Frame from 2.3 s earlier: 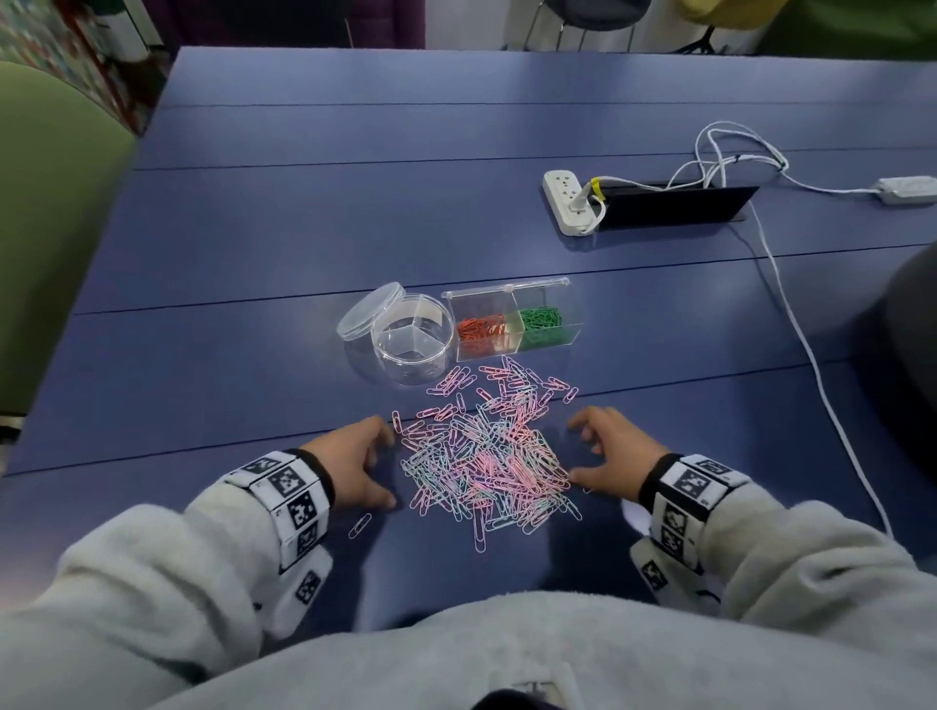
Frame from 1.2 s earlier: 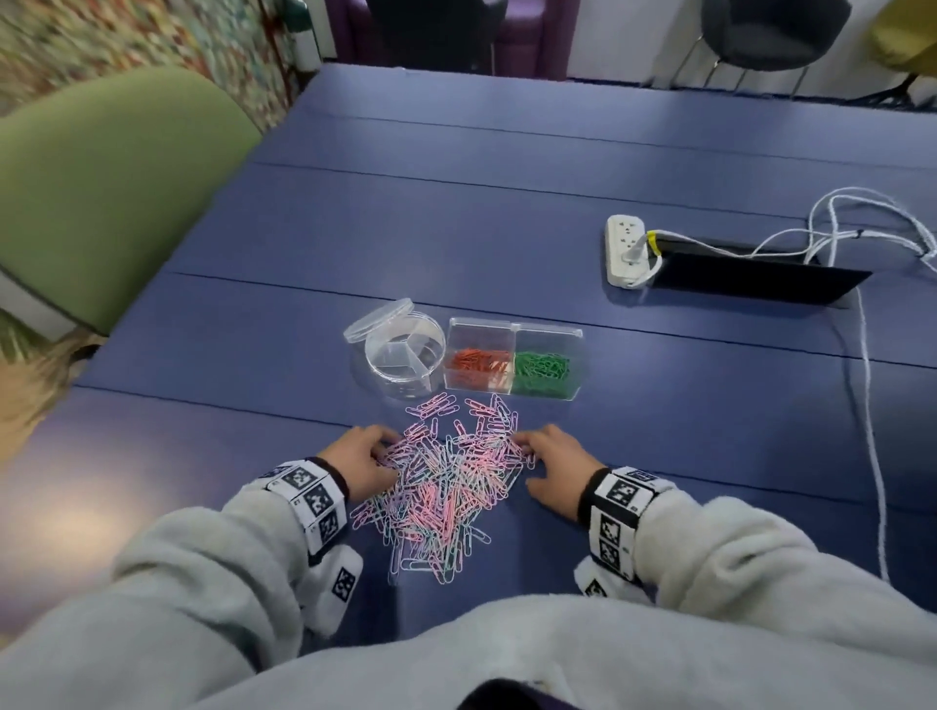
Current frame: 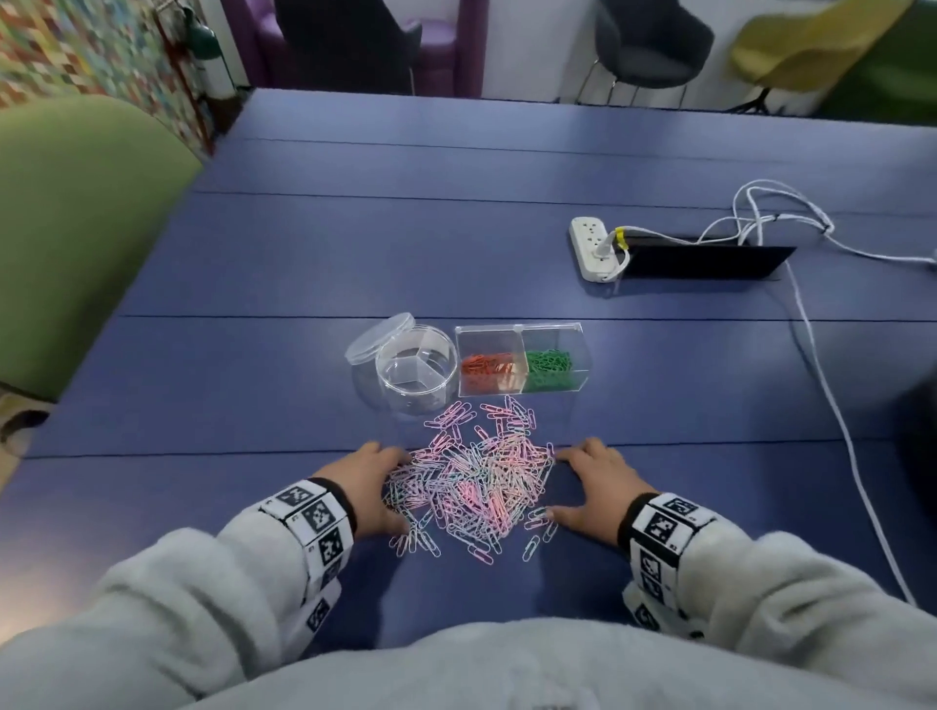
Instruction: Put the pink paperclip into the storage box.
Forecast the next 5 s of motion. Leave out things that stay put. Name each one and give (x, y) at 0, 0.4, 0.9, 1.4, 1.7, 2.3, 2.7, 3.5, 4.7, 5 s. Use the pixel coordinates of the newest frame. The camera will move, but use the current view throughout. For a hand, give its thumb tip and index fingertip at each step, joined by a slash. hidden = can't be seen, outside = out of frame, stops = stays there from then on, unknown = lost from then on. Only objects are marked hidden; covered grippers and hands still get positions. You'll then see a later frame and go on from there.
pink paperclip: hidden hidden hidden (465, 485) (456, 466) (404, 388) (401, 378) hidden hidden hidden
pink paperclip: hidden hidden hidden (517, 491) (525, 465) (468, 391) (436, 371) hidden hidden hidden
left hand: (414, 520)/(410, 450) (451, 498)/(457, 472) (475, 502)/(479, 474) (459, 479)/(467, 478) (450, 465)/(463, 464) (390, 380)/(402, 379) (396, 369)/(403, 366) (372, 475)/(384, 456) (433, 455)/(427, 448) (429, 451)/(427, 449)
right hand: (539, 509)/(551, 449) (504, 516)/(521, 509) (504, 510)/(507, 505) (526, 496)/(525, 493) (533, 475)/(535, 469) (479, 394)/(480, 387) (441, 371)/(431, 365) (516, 503)/(527, 475) (519, 474)/(522, 467) (507, 449)/(508, 446)

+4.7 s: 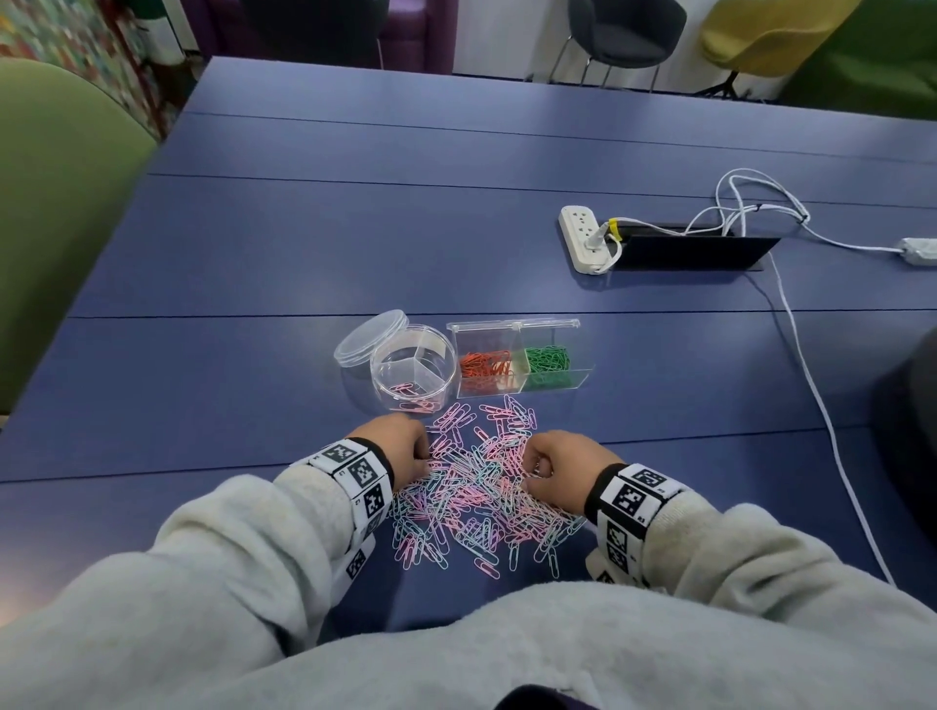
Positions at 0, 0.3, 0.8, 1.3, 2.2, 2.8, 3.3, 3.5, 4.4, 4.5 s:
bunch of pink paperclips: hidden hidden (409, 441) (407, 447) (407, 450) (425, 467) (429, 472) (434, 475) (487, 466) (481, 461)
bunch of pink paperclips: hidden hidden hidden hidden (545, 466) (562, 451) (582, 477) (557, 475) (543, 470) (547, 459)
left hand: (434, 461)/(426, 453) (430, 456)/(426, 454) (404, 443)/(403, 442) (386, 439)/(420, 439) (412, 471)/(429, 457) (437, 481)/(439, 474) (441, 491)/(443, 485) (446, 489)/(446, 484) (492, 480)/(494, 480) (488, 471)/(490, 473)
right hand: (524, 477)/(527, 470) (510, 452)/(511, 449) (499, 464)/(515, 449) (523, 467)/(527, 466) (537, 471)/(541, 463) (561, 455)/(568, 454) (566, 464)/(566, 468) (531, 490)/(551, 481) (534, 483)/(538, 484) (544, 461)/(545, 472)

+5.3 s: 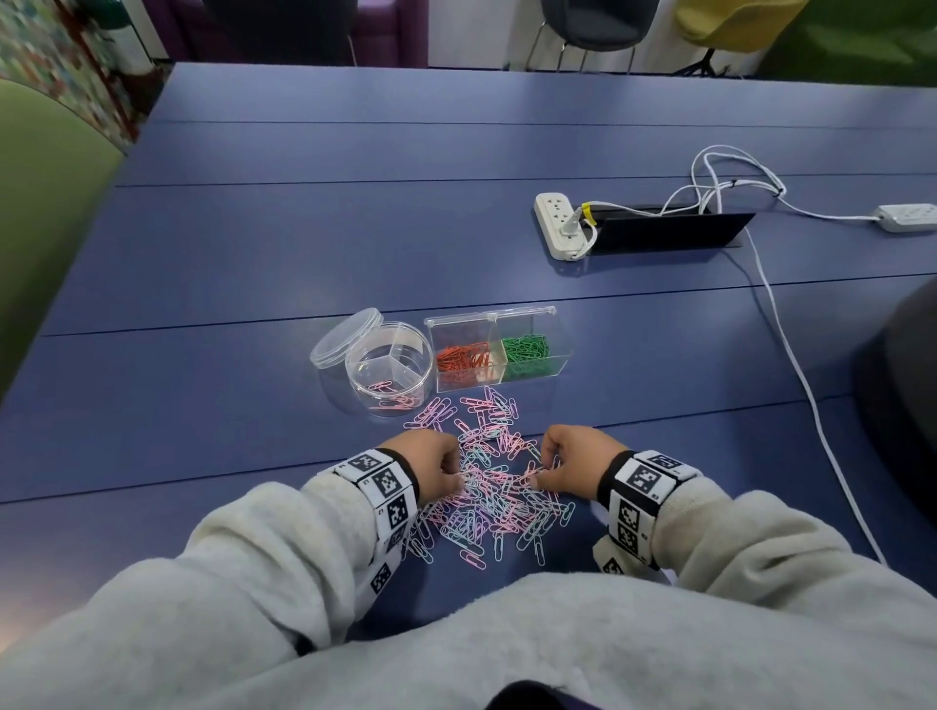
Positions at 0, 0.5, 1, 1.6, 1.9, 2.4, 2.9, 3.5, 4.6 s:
bunch of pink paperclips: (449, 464) (424, 429) (433, 467) (433, 458) (420, 447) (447, 484) (441, 483) (414, 459) (421, 460)
bunch of pink paperclips: (546, 467) (558, 457) (537, 461) (546, 450) (559, 457) (554, 450) (552, 454) (546, 453) (518, 461)
left hand: (465, 479)/(456, 470) (412, 437)/(441, 431) (449, 490)/(448, 479) (452, 469)/(446, 471) (431, 461)/(435, 451) (444, 498)/(457, 493) (445, 500)/(448, 492) (414, 449)/(421, 446) (437, 479)/(439, 473)
right hand: (526, 482)/(546, 466) (557, 455)/(558, 466) (526, 471)/(527, 463) (534, 456)/(547, 464) (560, 452)/(556, 447) (568, 461)/(539, 449) (571, 464)/(538, 458) (564, 461)/(535, 458) (508, 471)/(507, 457)

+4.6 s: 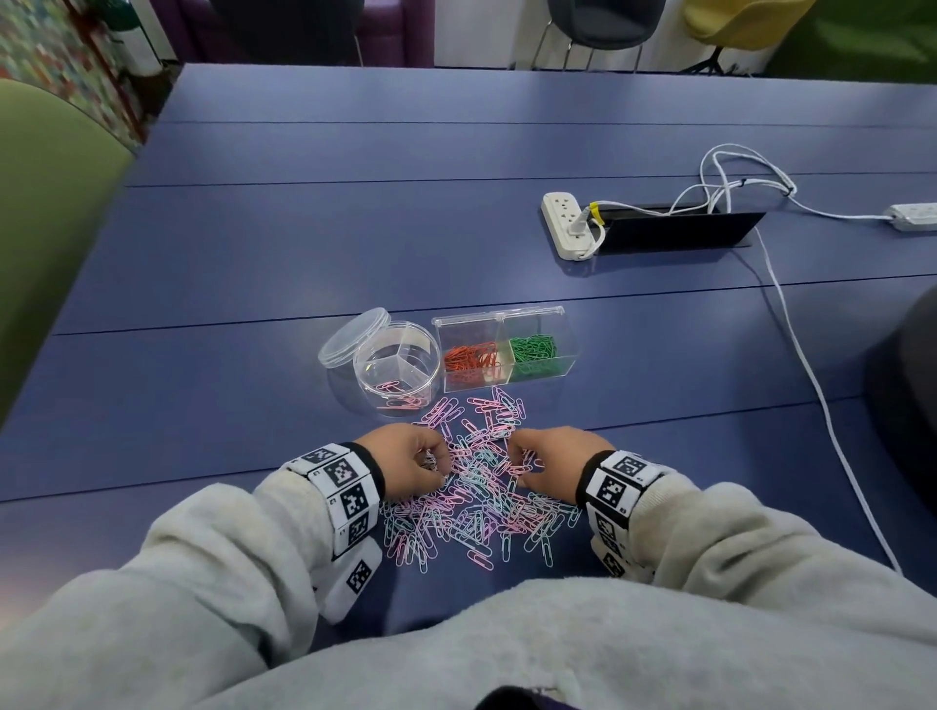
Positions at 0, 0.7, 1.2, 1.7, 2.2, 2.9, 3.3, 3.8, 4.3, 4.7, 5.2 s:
bunch of pink paperclips: (429, 460) (422, 462) (452, 479) (447, 471) (422, 443) (424, 432) (418, 447) (382, 510) (388, 539) (391, 521) (389, 507)
bunch of pink paperclips: (526, 461) (526, 467) (582, 446) (574, 461) (546, 462) (558, 443) (567, 446) (539, 468) (489, 550) (487, 543) (507, 491)
left hand: (445, 479)/(447, 473) (442, 481)/(440, 476) (458, 494)/(463, 487) (452, 481)/(452, 487) (429, 447)/(429, 439) (438, 425)/(406, 455) (431, 441)/(426, 464) (407, 538)/(376, 525) (405, 556)/(385, 544) (403, 538)/(394, 533) (401, 519)/(392, 524)
right hand: (516, 472)/(514, 457) (531, 476)/(533, 469) (583, 430)/(581, 440) (569, 447)/(548, 459) (528, 470)/(543, 462) (553, 441)/(554, 455) (551, 418)/(567, 442) (514, 472)/(531, 491) (475, 574)/(473, 556) (477, 549)/(476, 548) (496, 501)/(497, 511)

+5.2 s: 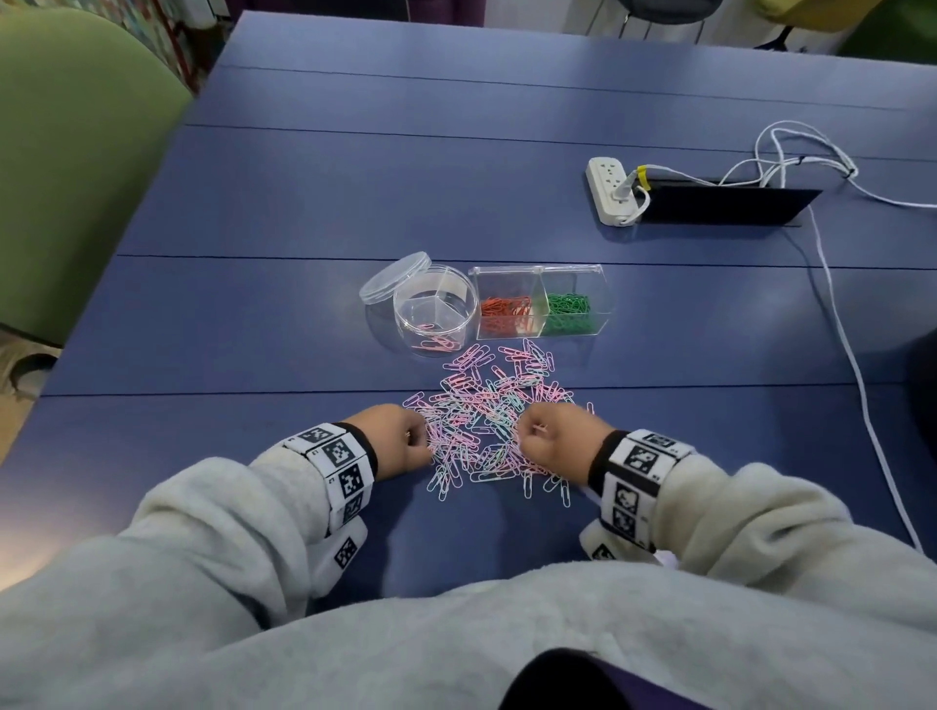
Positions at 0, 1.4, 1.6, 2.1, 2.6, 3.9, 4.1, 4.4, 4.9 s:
bunch of pink paperclips: (417, 436) (417, 421) (418, 448) (415, 450) (416, 451) (415, 403) (416, 399) (438, 434) (439, 466)
bunch of pink paperclips: (531, 430) (557, 396) (550, 420) (555, 448) (567, 421) (576, 430) (575, 427) (567, 454) (542, 461)
left hand: (428, 449)/(419, 452) (442, 446)/(423, 437) (425, 470)/(421, 458) (422, 463)/(424, 461) (428, 469)/(422, 459) (408, 405)/(404, 408) (411, 404)/(423, 396) (449, 446)/(444, 453) (451, 485)/(430, 472)
right hand: (520, 440)/(520, 448) (542, 373)/(571, 400) (521, 435)/(547, 434) (536, 465)/(544, 450) (561, 417)/(574, 433) (558, 423)/(595, 431) (550, 434)/(582, 436) (542, 473)/(553, 468) (527, 464)/(533, 453)

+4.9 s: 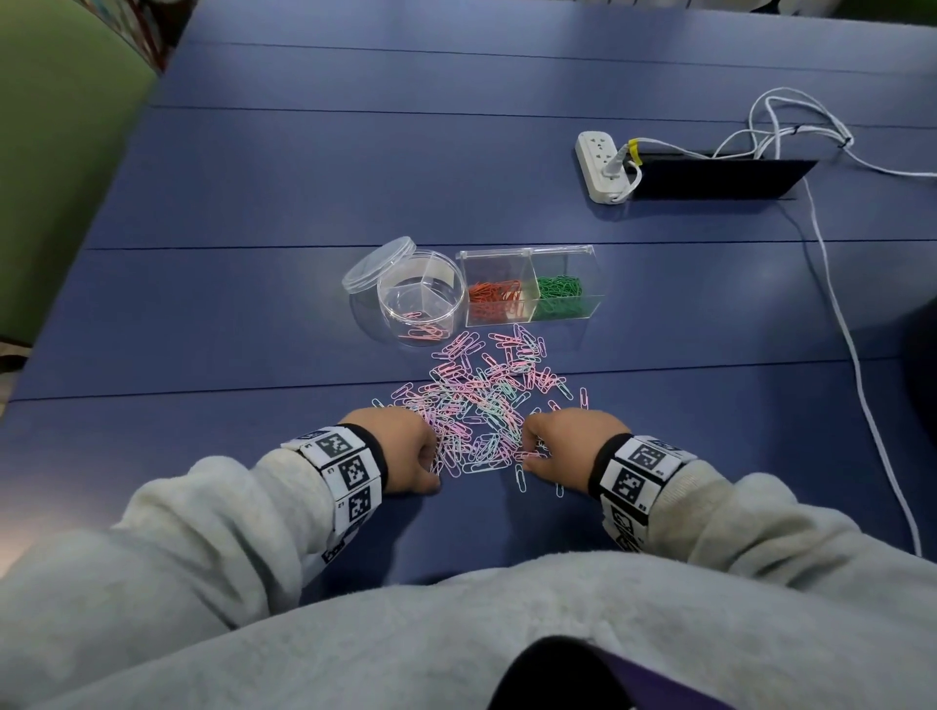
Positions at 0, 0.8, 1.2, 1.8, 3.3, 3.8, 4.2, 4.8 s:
bunch of pink paperclips: (430, 458) (424, 446) (432, 443) (417, 388) (411, 355) (400, 266) (416, 287) (413, 319)
bunch of pink paperclips: (536, 449) (535, 449) (536, 450) (535, 449) (592, 343) (506, 287) (477, 270) (429, 279)
left hand: (443, 477)/(421, 464) (438, 457)/(431, 447) (434, 457)/(431, 454) (416, 393)/(409, 397) (428, 349)/(403, 370) (413, 289)/(417, 277) (416, 294)/(433, 289) (397, 310)/(394, 266)
right hand: (521, 453)/(526, 442) (530, 457)/(532, 450) (528, 446)/(532, 445) (537, 456)/(540, 449) (591, 332)/(589, 328) (501, 273)/(499, 273) (468, 249)/(462, 251) (419, 258)/(409, 263)

